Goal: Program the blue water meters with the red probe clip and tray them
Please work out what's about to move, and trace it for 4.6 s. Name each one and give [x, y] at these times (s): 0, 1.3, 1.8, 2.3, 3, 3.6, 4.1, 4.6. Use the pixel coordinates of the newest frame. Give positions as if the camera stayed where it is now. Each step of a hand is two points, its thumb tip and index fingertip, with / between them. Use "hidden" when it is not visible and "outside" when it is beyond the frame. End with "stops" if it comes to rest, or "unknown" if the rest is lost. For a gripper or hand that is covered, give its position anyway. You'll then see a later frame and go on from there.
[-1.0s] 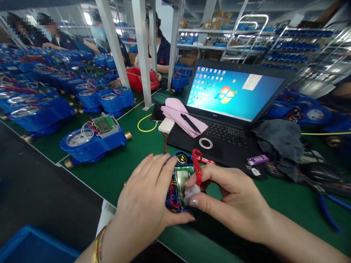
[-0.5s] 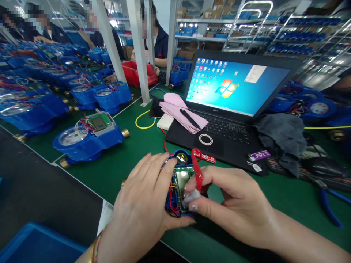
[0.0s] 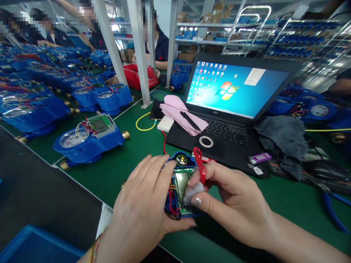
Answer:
red probe clip with translucent tip: [199, 186] [197, 196] [197, 194] [193, 192] [193, 185] [194, 185] [193, 186] [191, 190]
left hand: [191, 221]/[175, 166] [187, 213]/[177, 167] [188, 212]/[176, 167] [188, 207]/[174, 164] [188, 203]/[173, 163] [186, 201]/[173, 163] [186, 202]/[173, 163] [185, 209]/[174, 166]
right hand: [191, 195]/[195, 195] [191, 204]/[192, 206] [189, 204]/[191, 204] [185, 199]/[189, 202] [185, 191]/[189, 193] [186, 192]/[188, 193] [185, 191]/[186, 193] [184, 196]/[182, 199]

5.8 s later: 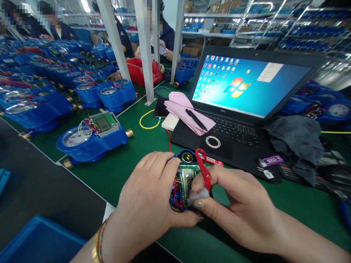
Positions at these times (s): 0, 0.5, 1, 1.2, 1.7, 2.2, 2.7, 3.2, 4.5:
red probe clip with translucent tip: [203, 191] [203, 193] [202, 197] [202, 199] [203, 205] [204, 219] [204, 212] [200, 198] [205, 196]
left hand: [196, 208]/[181, 165] [193, 207]/[180, 166] [193, 211]/[182, 168] [195, 215]/[182, 168] [193, 221]/[181, 167] [198, 207]/[181, 169] [201, 211]/[181, 167] [194, 208]/[188, 159] [195, 212]/[187, 162]
right hand: [195, 197]/[200, 202] [195, 199]/[196, 202] [194, 201]/[193, 205] [194, 204]/[192, 206] [198, 209]/[193, 215] [196, 217]/[194, 220] [197, 215]/[192, 219] [210, 206]/[193, 202] [196, 204]/[189, 200]

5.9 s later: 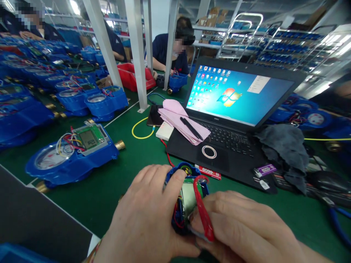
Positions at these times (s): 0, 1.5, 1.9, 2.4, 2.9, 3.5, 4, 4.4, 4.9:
red probe clip with translucent tip: [206, 232] hidden [237, 192] [232, 219] [216, 240] [210, 237] [207, 237] [206, 238] [203, 234]
left hand: [193, 240]/[186, 175] [182, 223]/[174, 245] [0, 256]/[18, 255] [195, 258]/[170, 181] [201, 260]/[179, 190] [197, 252]/[178, 188] [197, 252]/[177, 187] [196, 246]/[177, 186] [196, 241]/[177, 186]

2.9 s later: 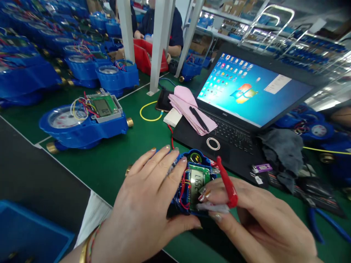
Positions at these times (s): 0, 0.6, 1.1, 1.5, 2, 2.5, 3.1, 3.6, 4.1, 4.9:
red probe clip with translucent tip: [224, 205] [218, 203] [216, 203] [213, 205] [211, 201] [210, 196] [210, 194] [215, 222] [209, 205] [218, 187]
left hand: [201, 224]/[188, 166] [198, 219]/[187, 164] [198, 218]/[187, 163] [197, 213]/[187, 163] [199, 209]/[187, 163] [196, 213]/[187, 163] [196, 212]/[187, 163] [192, 208]/[187, 163] [196, 211]/[187, 163] [194, 217]/[185, 158]
right hand: [213, 207]/[209, 204] [210, 206]/[205, 205] [207, 204]/[199, 202] [207, 207]/[196, 204] [203, 201]/[197, 199] [203, 197]/[198, 200] [205, 198]/[200, 204] [206, 214]/[198, 217] [202, 205]/[201, 212] [212, 197]/[208, 190]

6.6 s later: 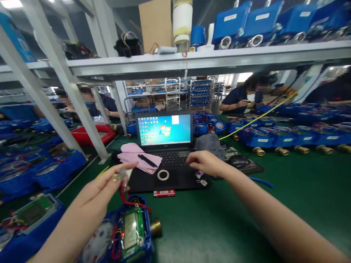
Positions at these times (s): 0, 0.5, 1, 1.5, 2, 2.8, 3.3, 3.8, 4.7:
red probe clip with translucent tip: [124, 178] [161, 172] [162, 176] [164, 178] [163, 180] [164, 179] [161, 175] [166, 177] [167, 184]
purple lighter: [200, 174] [198, 171] [187, 180] [180, 180] [178, 181] [179, 184] [215, 157] [207, 151] [180, 182]
dark gray cloth: [210, 145] [210, 145] [210, 145] [210, 145] [210, 145] [210, 145] [208, 146] [208, 150] [200, 165]
left hand: [127, 171]/[137, 167] [161, 169]/[160, 179] [163, 172]/[161, 183] [163, 174]/[158, 188] [163, 176]/[157, 189] [163, 176]/[157, 189] [163, 174]/[160, 181] [163, 177]/[162, 182] [168, 183]/[166, 188]
right hand: [192, 167]/[187, 168] [199, 172]/[195, 169] [179, 181]/[178, 179] [174, 181]/[171, 175] [173, 183]/[170, 179] [173, 187]/[169, 181] [214, 158]/[215, 158] [197, 151]/[199, 158] [175, 186]/[179, 188]

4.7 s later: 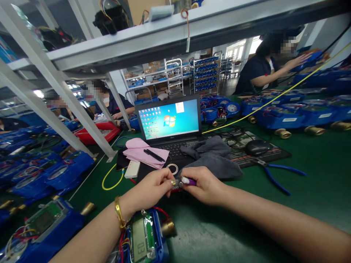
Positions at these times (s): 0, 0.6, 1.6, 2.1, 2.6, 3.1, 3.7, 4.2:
red probe clip with translucent tip: [175, 183] [172, 173] [158, 238] [142, 253] [142, 259] [140, 262] [139, 261] [140, 259]
purple lighter: [190, 182] [243, 122] [220, 188] hidden hidden hidden hidden hidden
dark gray cloth: [213, 159] [218, 148] [216, 160] stops
left hand: [176, 182]/[174, 187] [173, 174]/[168, 179] [151, 245]/[157, 230] outside/[131, 228] outside/[130, 229] outside/[130, 230] outside/[131, 227] outside/[131, 226]
right hand: [184, 186]/[189, 188] [224, 126]/[228, 124] outside/[156, 228] outside outside outside outside outside

